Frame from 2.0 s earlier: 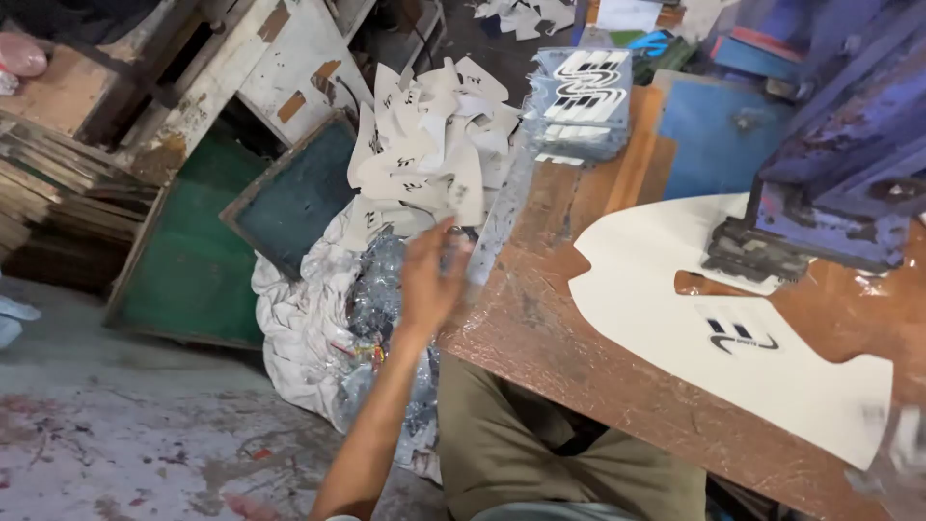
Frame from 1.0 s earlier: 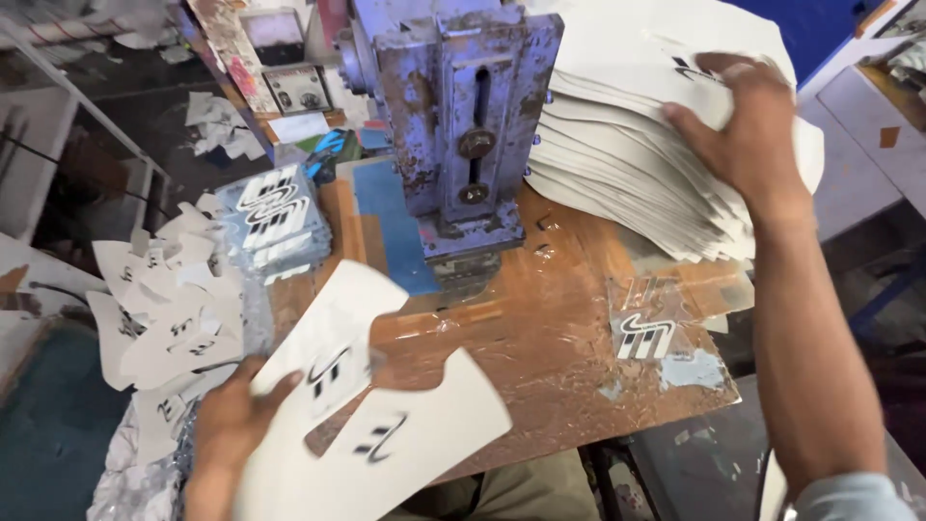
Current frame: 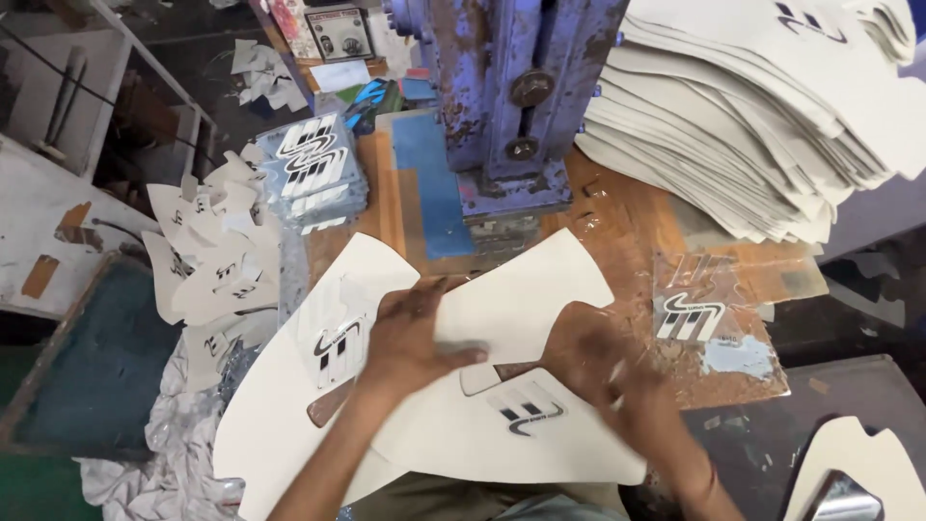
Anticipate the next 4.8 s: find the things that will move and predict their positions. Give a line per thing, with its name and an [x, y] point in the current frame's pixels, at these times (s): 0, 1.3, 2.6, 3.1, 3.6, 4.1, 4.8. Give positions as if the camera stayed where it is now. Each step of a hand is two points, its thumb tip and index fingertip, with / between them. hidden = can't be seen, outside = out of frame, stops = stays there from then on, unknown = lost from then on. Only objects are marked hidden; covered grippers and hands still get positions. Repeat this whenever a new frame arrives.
cream shoe upper with logo: [311, 398] [311, 398] [311, 398] [311, 398] [311, 398] [311, 398] [380, 388]
cream shoe upper with logo: [499, 369] [495, 302] [495, 290] [500, 291] [499, 290] [492, 282] [492, 282]
clear logo transfer film: [336, 340] [336, 340] [336, 340] [336, 340] [336, 340] [336, 340] [375, 331]
clear logo transfer film: [692, 304] [776, 324] [509, 241] [510, 247] [510, 249] [506, 241] hidden
left hand: [484, 362]/[448, 276] [483, 309]/[463, 261] [489, 297]/[466, 250] [490, 296]/[467, 249] [490, 297]/[466, 250] [459, 291]/[436, 240] [358, 312]/[333, 271]
right hand: [571, 387]/[578, 369] [794, 348]/[800, 340] [543, 239]/[547, 220] [543, 242]/[543, 222] [542, 244]/[542, 224] [544, 250]/[544, 228] [396, 303]/[391, 269]

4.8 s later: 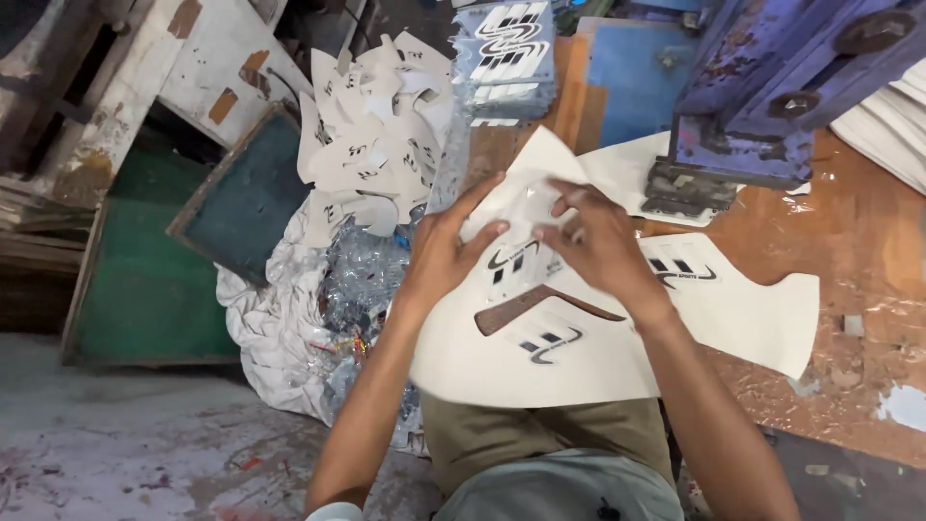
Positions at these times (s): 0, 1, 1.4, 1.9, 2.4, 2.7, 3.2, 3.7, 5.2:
cream shoe upper with logo: [521, 311] [418, 293] [341, 79] hidden hidden hidden hidden hidden hidden
cream shoe upper with logo: [673, 258] [673, 258] [673, 258] [673, 258] [673, 258] [673, 258] [603, 267] [459, 305] [450, 290]
cream shoe upper with logo: outside outside outside outside outside outside outside outside [684, 253]
clear logo transfer film: hidden hidden hidden hidden hidden hidden [617, 207] [461, 256] [481, 233]
clear logo transfer film: [509, 41] [509, 41] [509, 41] [504, 31] [492, 21] [666, 335] [887, 375] stops
left hand: [507, 228]/[497, 180] [369, 281]/[344, 247] [448, 137]/[418, 100] [501, 27]/outside [484, 61]/[494, 44] [639, 273]/[649, 236] [591, 184]/[576, 148] [454, 252]/[418, 201] [630, 225]/[611, 148]
right hand: [542, 232]/[549, 195] [521, 434]/[507, 406] [760, 376]/[763, 360] [761, 344]/[772, 338] [741, 340]/[755, 324] [700, 332]/[705, 326] outside outside [738, 218]/[761, 198]

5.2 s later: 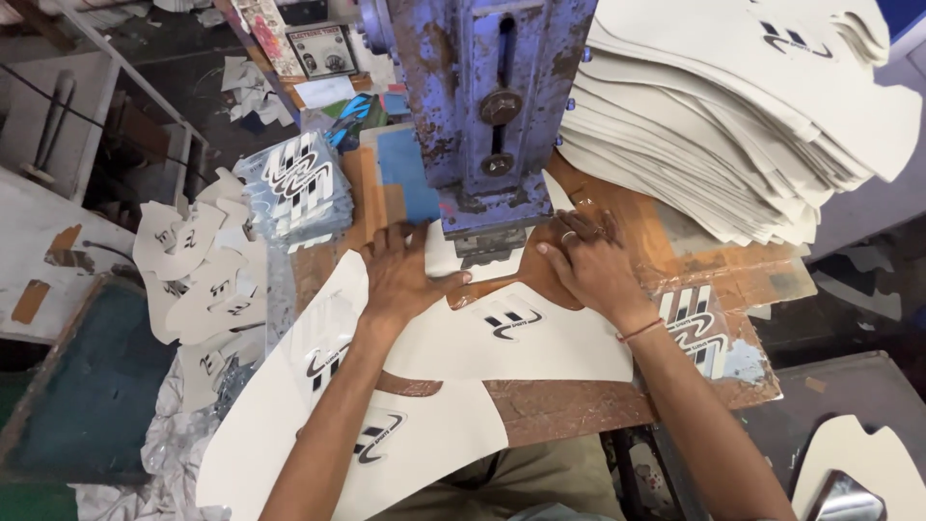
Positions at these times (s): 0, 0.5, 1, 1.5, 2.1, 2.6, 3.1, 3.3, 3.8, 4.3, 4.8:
cream shoe upper with logo: [326, 420] [326, 420] [326, 420] [326, 420] [326, 420] [326, 420] [326, 420] [341, 392] [392, 393] [404, 388] [341, 399]
clear logo transfer film: [326, 350] [326, 350] [326, 350] [326, 350] [326, 350] [326, 350] [326, 350] [328, 340] [376, 344] [523, 474] hidden
clear logo transfer film: [690, 333] [711, 332] [463, 323] [492, 252] [494, 259] [495, 261] [498, 255] hidden hidden hidden hidden
left hand: [467, 284]/[427, 224] [477, 314]/[460, 269] [474, 318]/[459, 266] [474, 312]/[437, 255] [476, 308]/[454, 262] [475, 310]/[455, 264] [466, 313]/[449, 263] [345, 319]/[290, 288] [371, 318]/[352, 288] [382, 302]/[403, 292] [289, 412]/[247, 377]
right hand: [542, 249]/[555, 226] [721, 328]/[748, 325] [535, 332]/[520, 314] [527, 247]/[534, 231] [524, 256]/[531, 235] [525, 258]/[532, 235] [531, 262]/[533, 254] [569, 316]/[569, 291] [408, 325]/[407, 281] [561, 471]/[544, 461] outside/[486, 496]

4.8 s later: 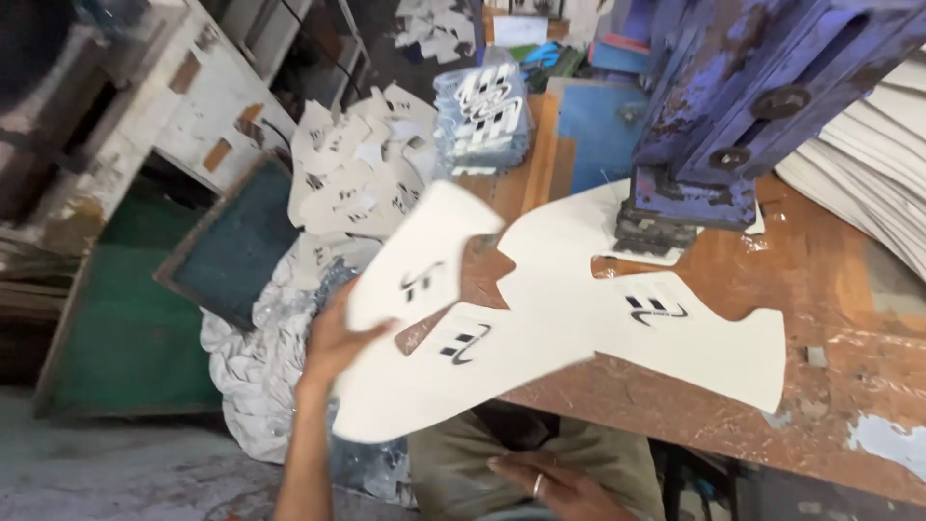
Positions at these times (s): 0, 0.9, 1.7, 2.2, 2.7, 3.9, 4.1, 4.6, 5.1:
cream shoe upper with logo: [629, 287] [629, 287] [607, 301] [447, 338] [440, 337] [431, 324] stops
cream shoe upper with logo: hidden hidden outside outside [721, 348] [620, 290] [621, 282] [616, 286] [613, 282]
clear logo transfer film: hidden hidden [611, 247] [436, 285] [446, 265] stops
clear logo transfer film: [488, 101] [472, 86] outside outside outside [902, 427] [899, 430] [605, 275] [628, 239]
left hand: [388, 320]/[361, 277] [462, 96]/[463, 94] [587, 220]/[575, 192] [420, 300]/[383, 277] [515, 252]/[532, 230] [586, 265]/[568, 213] [584, 294]/[580, 245] [580, 299]/[584, 249] [595, 290]/[578, 234]
right hand: [545, 490]/[537, 462] [687, 365]/[699, 359] outside outside [659, 414]/[656, 377] [764, 333]/[792, 320] outside [647, 311]/[644, 276] [657, 252]/[668, 236]

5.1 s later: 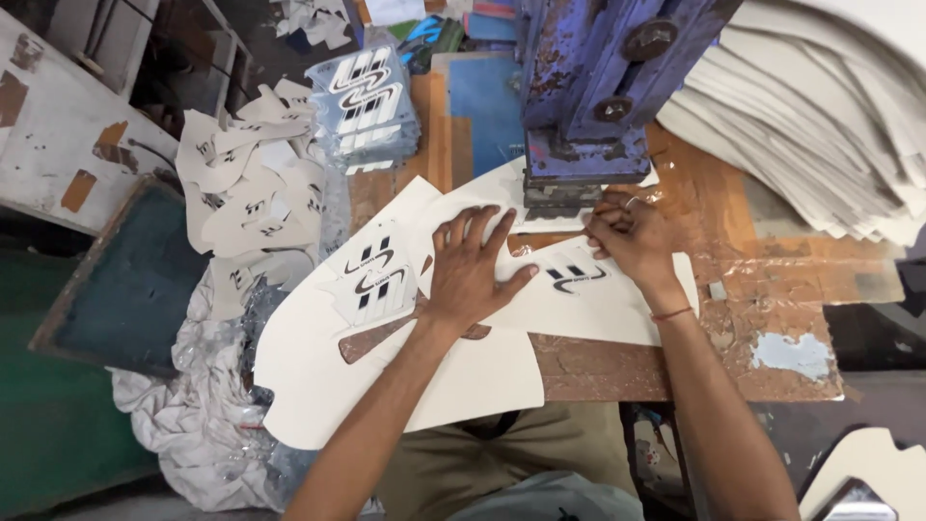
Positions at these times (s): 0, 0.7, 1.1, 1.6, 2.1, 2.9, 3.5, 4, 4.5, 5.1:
cream shoe upper with logo: [369, 336] [369, 336] [369, 336] [371, 333] [454, 352] [437, 345] [257, 345] hidden hidden hidden
cream shoe upper with logo: [550, 260] [555, 261] [554, 264] [547, 259] [547, 259] [547, 259] [547, 259] [547, 259] [536, 279] [369, 358]
clear logo transfer film: [373, 274] [373, 274] [373, 274] [343, 282] [440, 294] [494, 372] [716, 291] [738, 334] [747, 315] [750, 312]
clear logo transfer film: [558, 213] [561, 216] [560, 218] hidden hidden hidden hidden hidden [534, 225] [353, 299]
left hand: [535, 269]/[510, 215] [537, 270]/[513, 216] [537, 272]/[512, 216] [348, 266]/[306, 233] [429, 275]/[411, 258] [486, 392]/[486, 384] [167, 366]/[165, 353] [426, 248]/[401, 202] [506, 200]/[481, 180] [354, 311]/[297, 265]
right hand: [590, 219]/[599, 202] [591, 222]/[598, 201] [591, 224]/[598, 204] [625, 297]/[632, 277] [491, 276]/[484, 251] [493, 378]/[484, 327] [751, 295]/[759, 269] [718, 265]/[723, 258] [730, 283]/[743, 284] [878, 6]/[878, 16]

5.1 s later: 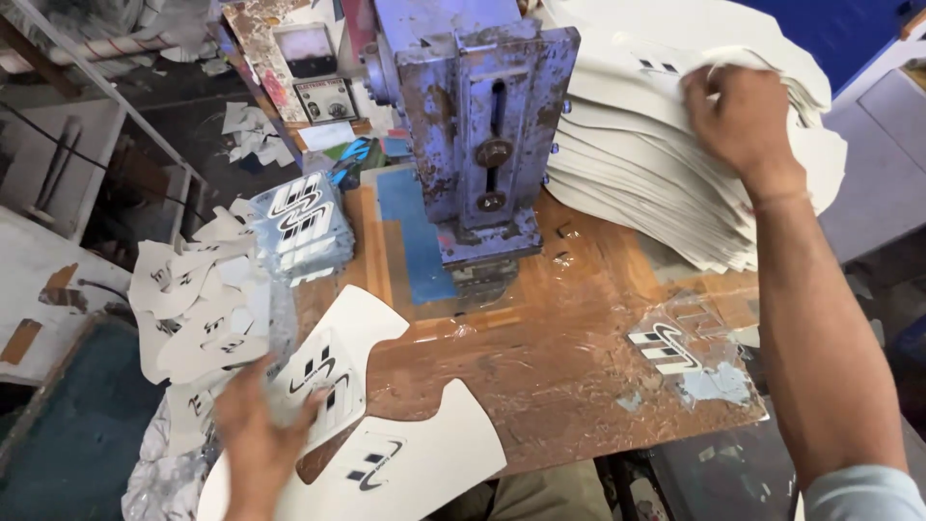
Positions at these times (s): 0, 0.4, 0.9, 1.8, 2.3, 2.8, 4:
cream shoe upper with logo: [340, 434] [317, 427] stops
cream shoe upper with logo: [680, 65] [678, 200] [489, 385] [490, 317] [477, 319] [492, 312] [491, 314]
clear logo transfer film: [673, 340] [673, 340] [673, 340] [673, 340] [694, 348] [475, 319] [495, 277]
left hand: [323, 393]/[265, 358] [410, 360]/[386, 307] [462, 372]/[440, 314] [465, 299]/[433, 253] [472, 344]/[450, 290] [480, 338]/[464, 284] [483, 326]/[456, 277]
right hand: [695, 85]/[700, 91] [704, 380]/[688, 356] [589, 438]/[581, 415] [550, 295]/[568, 269] [740, 363]/[732, 352] [506, 305]/[501, 285] [534, 268]/[529, 251]

